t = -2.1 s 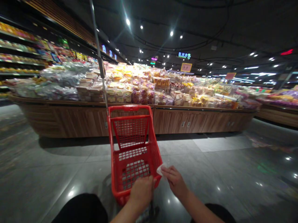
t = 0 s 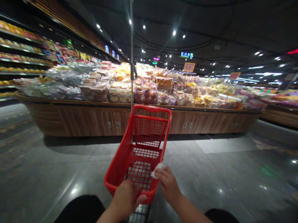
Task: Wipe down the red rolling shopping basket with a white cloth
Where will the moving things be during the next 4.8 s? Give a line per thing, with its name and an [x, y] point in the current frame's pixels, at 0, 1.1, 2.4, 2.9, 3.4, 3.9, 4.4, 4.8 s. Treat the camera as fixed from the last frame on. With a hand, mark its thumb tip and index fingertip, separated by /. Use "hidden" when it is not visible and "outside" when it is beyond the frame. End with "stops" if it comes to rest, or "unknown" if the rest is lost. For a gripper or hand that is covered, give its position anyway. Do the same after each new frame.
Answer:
white cloth: [158, 170] [157, 157] [159, 151] [161, 147] [159, 149] [162, 145] stops
left hand: [144, 194]/[137, 196] [149, 178]/[147, 180] [134, 181]/[134, 183] [128, 182]/[128, 185] [126, 176]/[123, 185] [142, 162]/[138, 166] [137, 163]/[134, 166] [135, 164]/[132, 168]
right hand: [159, 177]/[152, 173] [157, 163]/[151, 159] [160, 156]/[153, 151] [163, 152]/[155, 148] [162, 152]/[155, 147] [165, 151]/[157, 145] stops

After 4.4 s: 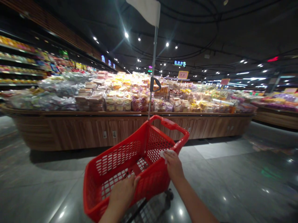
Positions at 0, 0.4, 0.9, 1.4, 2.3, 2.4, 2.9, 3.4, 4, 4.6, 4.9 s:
white cloth: [163, 154] [163, 155] [166, 155] [164, 158] [166, 160] [184, 152] [183, 153] [178, 158] [168, 154] [174, 150] [172, 153]
left hand: [137, 177]/[133, 180] [135, 178]/[131, 183] [132, 180]/[128, 182] [129, 180]/[126, 185] [153, 164]/[151, 164] [155, 163]/[152, 166] [154, 165]/[151, 169] [153, 166]/[150, 169] [152, 166]/[149, 170] [149, 166]/[146, 170] [148, 165]/[145, 169]
right hand: [167, 161]/[159, 153] [166, 162]/[158, 155] [170, 160]/[163, 153] [169, 163]/[161, 154] [173, 163]/[167, 155] [183, 157]/[180, 149] [184, 158]/[182, 152] [184, 158]/[182, 154] [172, 151]/[171, 155] [174, 149]/[173, 154] [178, 153]/[173, 155]

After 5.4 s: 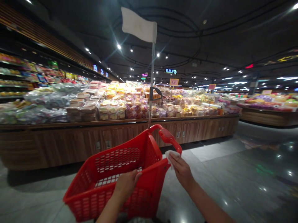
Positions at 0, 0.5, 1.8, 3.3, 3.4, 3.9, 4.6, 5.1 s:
red rolling shopping basket: [127, 175] [126, 174] [128, 170] [127, 171] stops
white cloth: [172, 156] [179, 157] [169, 152] [172, 155] [169, 153] [165, 164] [165, 144] [157, 155]
left hand: [140, 172]/[137, 178] [139, 172]/[135, 179] [157, 168]/[149, 167] [160, 165]/[151, 164] [159, 167]/[151, 165] [152, 172]/[145, 171] [141, 177]/[137, 177] [158, 179]/[154, 167]
right hand: [174, 164]/[168, 157] [182, 160]/[178, 153] [175, 158]/[168, 155] [174, 159]/[170, 156] [173, 157]/[167, 157] [168, 158]/[163, 164] [169, 150]/[163, 148] [163, 158]/[156, 158]

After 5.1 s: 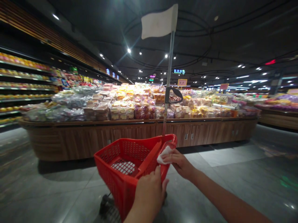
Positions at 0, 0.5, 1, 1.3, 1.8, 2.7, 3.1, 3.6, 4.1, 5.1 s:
red rolling shopping basket: [134, 167] [134, 166] [136, 164] [137, 165] [136, 166] [134, 166] [133, 165] [134, 165] [136, 163] [139, 163]
white cloth: [164, 155] [170, 148] [173, 157] [169, 163] [176, 149] [150, 158] [149, 163] [151, 156] [157, 149] [158, 149]
left hand: [166, 179]/[161, 167] [158, 180]/[155, 172] [157, 179]/[153, 172] [156, 178]/[152, 173] [157, 181]/[151, 174] [156, 180]/[150, 173] [155, 180]/[150, 169] [153, 180]/[148, 172] [150, 180]/[145, 174] [141, 176]/[138, 165]
right hand: [170, 158]/[163, 159] [173, 156]/[167, 152] [171, 167]/[171, 157] [168, 170]/[168, 161] [174, 156]/[175, 149] [153, 157]/[151, 161] [149, 160]/[148, 162] [154, 151]/[152, 154] [160, 146]/[159, 148] unknown

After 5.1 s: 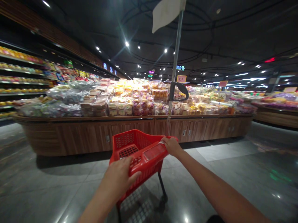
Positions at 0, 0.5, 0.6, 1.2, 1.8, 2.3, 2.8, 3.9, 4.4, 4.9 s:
red rolling shopping basket: [137, 158] [136, 157] [136, 156] [136, 156] [134, 157] [132, 157] [131, 156] [126, 160] stops
white cloth: [156, 145] [156, 145] [157, 143] [172, 147] [172, 144] [166, 149] [169, 147] [168, 148] [150, 152] hidden
left hand: [140, 170]/[136, 159] [156, 155]/[148, 147] [154, 155]/[146, 146] [152, 157]/[146, 146] [154, 155]/[146, 145] [154, 153]/[146, 145] [153, 154]/[145, 145] [140, 164]/[135, 152] [142, 163]/[137, 152] [139, 166]/[135, 154]

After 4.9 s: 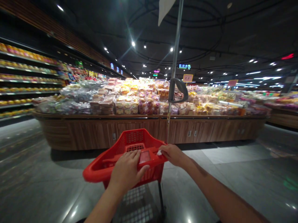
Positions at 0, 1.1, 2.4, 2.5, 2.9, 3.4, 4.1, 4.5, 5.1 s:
red rolling shopping basket: [133, 158] [143, 155] [147, 152] [147, 153] [147, 152] [148, 151] [149, 152] [152, 153] [155, 155]
white cloth: hidden hidden [173, 156] [174, 158] [164, 155] [166, 172] [165, 163] [161, 164] [174, 159]
left hand: [146, 165]/[142, 152] [142, 164]/[140, 149] [165, 161]/[164, 157] [165, 161]/[164, 157] [165, 162]/[164, 156] [162, 163]/[162, 156] [158, 172]/[157, 163] [151, 168]/[151, 164] [145, 165]/[146, 164]

